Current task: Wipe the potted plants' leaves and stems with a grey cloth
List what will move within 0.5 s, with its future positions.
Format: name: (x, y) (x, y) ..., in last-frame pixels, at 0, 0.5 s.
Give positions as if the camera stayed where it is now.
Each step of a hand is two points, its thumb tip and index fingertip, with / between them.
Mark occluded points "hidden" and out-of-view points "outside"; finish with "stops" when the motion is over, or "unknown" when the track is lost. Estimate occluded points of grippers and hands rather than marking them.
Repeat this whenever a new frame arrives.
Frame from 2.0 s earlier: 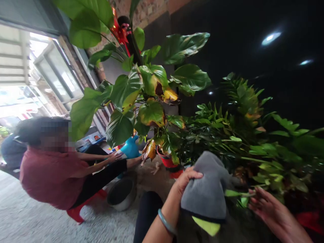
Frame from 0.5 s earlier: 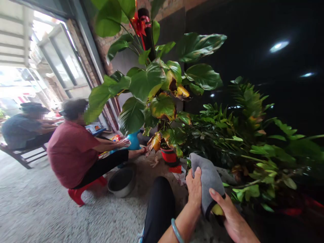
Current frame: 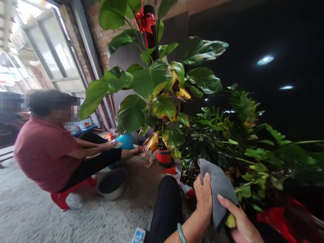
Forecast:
grey and yellow cloth: (219, 190) (243, 156)
left hand: (208, 173)/(209, 176) (196, 157)/(196, 154)
right hand: (218, 195)/(217, 191) (234, 160)/(244, 157)

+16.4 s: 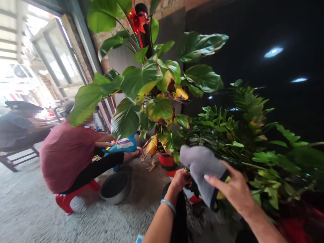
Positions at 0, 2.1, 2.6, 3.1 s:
grey and yellow cloth: (205, 170) (198, 155) (203, 169) hidden
left hand: (191, 173)/(187, 174) (184, 170)/(182, 173) unknown
right hand: (206, 175)/(207, 166) (199, 158)/(200, 151) (205, 170)/(205, 162) unknown

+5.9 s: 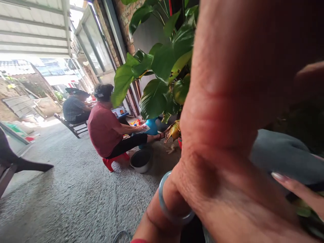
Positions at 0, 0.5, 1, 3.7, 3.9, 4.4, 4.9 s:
grey and yellow cloth: hidden (284, 163) (253, 141) (212, 159) (215, 163) (224, 174) (230, 170)

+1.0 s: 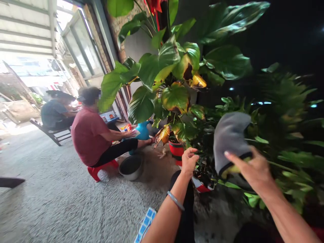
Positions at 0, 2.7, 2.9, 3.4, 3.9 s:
grey and yellow cloth: (231, 143) (199, 162) (201, 165) (209, 176) (213, 172)
right hand: (226, 155)/(234, 151) (197, 170)/(204, 161) (202, 173)/(203, 164) (211, 175)/(210, 164) (212, 168)/(215, 156)

